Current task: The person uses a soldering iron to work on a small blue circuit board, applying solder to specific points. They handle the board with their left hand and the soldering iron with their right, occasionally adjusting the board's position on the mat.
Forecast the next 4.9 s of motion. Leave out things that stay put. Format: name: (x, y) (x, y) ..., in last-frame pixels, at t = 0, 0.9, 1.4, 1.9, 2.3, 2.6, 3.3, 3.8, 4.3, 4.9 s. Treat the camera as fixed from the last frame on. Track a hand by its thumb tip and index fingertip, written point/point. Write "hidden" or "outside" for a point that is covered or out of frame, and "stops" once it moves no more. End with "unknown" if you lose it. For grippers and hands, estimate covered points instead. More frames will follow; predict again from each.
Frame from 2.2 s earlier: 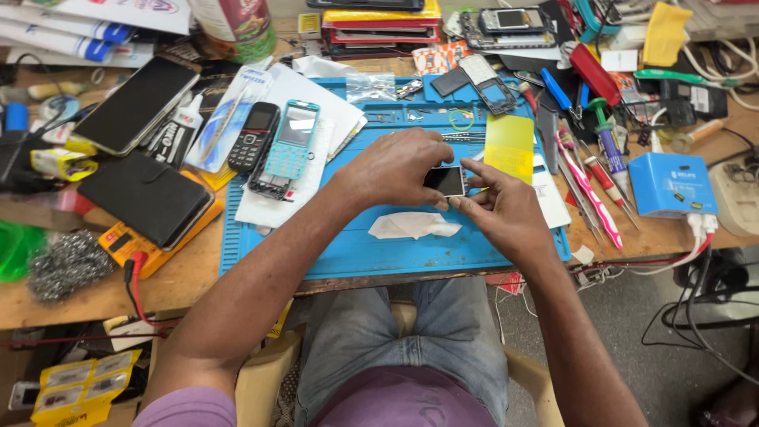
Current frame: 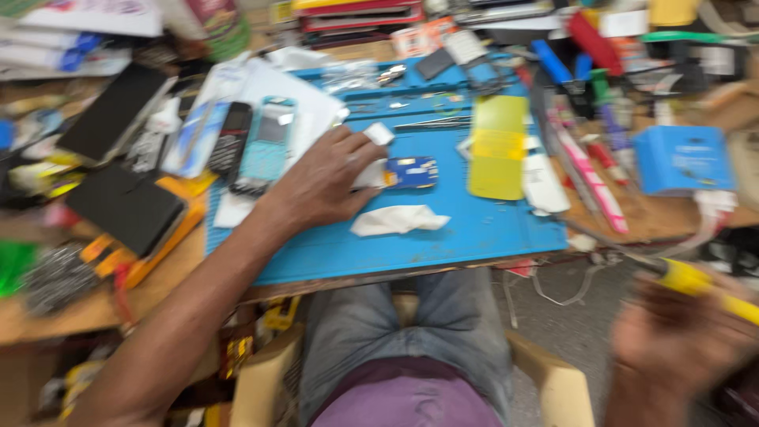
yellow-handled soldering iron: hidden (655, 280) (687, 309) (597, 285) (479, 243) (472, 239) (470, 238) (466, 240) stops
small blue circuit board: (406, 173) (415, 169) (420, 168) (419, 165) (414, 164) stops
small phone LCD screen with white back: (370, 174) (382, 179) (386, 180) (390, 173) (387, 175) (388, 178) (389, 179) hidden hidden hidden
left hand: (370, 199)/(378, 160) (389, 195)/(387, 154) (398, 195)/(400, 152) (386, 193)/(392, 154) (384, 190)/(393, 151) (383, 188)/(394, 152) stops

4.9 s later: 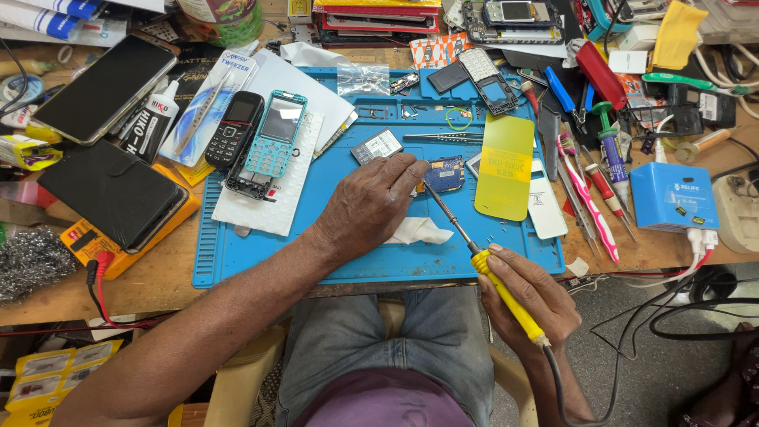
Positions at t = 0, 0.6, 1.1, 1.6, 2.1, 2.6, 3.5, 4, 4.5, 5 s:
right hand: (482, 274)/(493, 257) (480, 275)/(491, 258) (479, 278)/(490, 263) (475, 278)/(485, 263) (472, 281)/(481, 264) stops

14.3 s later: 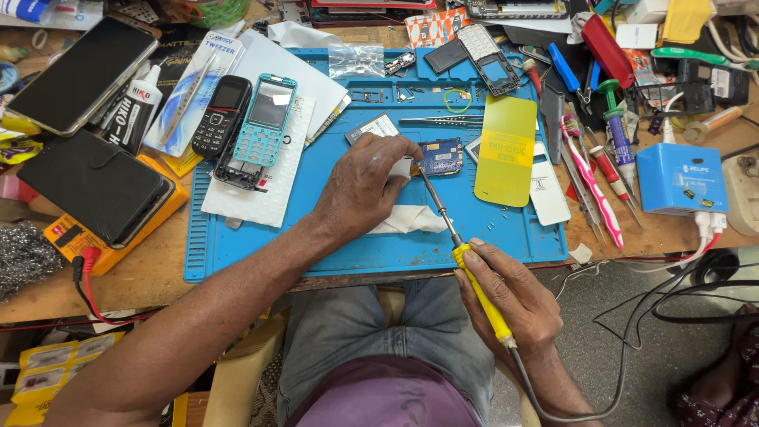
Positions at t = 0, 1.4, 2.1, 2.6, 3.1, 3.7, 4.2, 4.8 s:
yellow-handled soldering iron: (461, 253) (540, 269) (535, 266) (523, 253) (500, 246) (496, 247) stops
small blue circuit board: (435, 158) (419, 162) (426, 159) (417, 150) (425, 140) stops
small phone LCD screen with white back: (400, 167) (374, 146) (322, 172) stops
left hand: (401, 179)/(416, 156) (377, 155)/(384, 143) (405, 182)/(419, 136) (421, 169)/(417, 154) (428, 162)/(418, 150) stops
right hand: (462, 273)/(467, 253) (538, 282)/(555, 270) (544, 283)/(553, 265) (537, 264)/(540, 242) (507, 257)/(511, 240) (500, 259)/(504, 242) stops

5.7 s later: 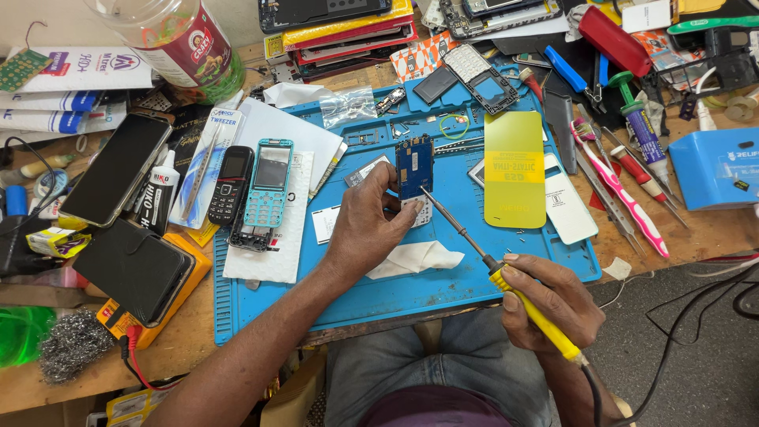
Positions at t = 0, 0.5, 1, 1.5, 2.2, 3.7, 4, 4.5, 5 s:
yellow-handled soldering iron: (500, 276) (501, 276) (498, 279) (488, 277) (491, 274) (487, 285) (489, 290) (489, 289) (509, 296)
small blue circuit board: (415, 178) (415, 178) (405, 178) (405, 178) (405, 178) (421, 201) stops
left hand: (419, 202)/(409, 190) (419, 202)/(409, 190) (419, 198)/(402, 179) (419, 199)/(404, 177) (419, 198)/(403, 177) (399, 208)/(403, 189) (398, 208)/(404, 187) stops
right hand: (509, 287)/(511, 270) (511, 287)/(512, 269) (504, 291)/(507, 273) (493, 291)/(498, 273) (496, 287)/(499, 270) (491, 292)/(492, 276) (493, 296)/(492, 280) (493, 297)/(494, 280) (523, 304)/(526, 284)

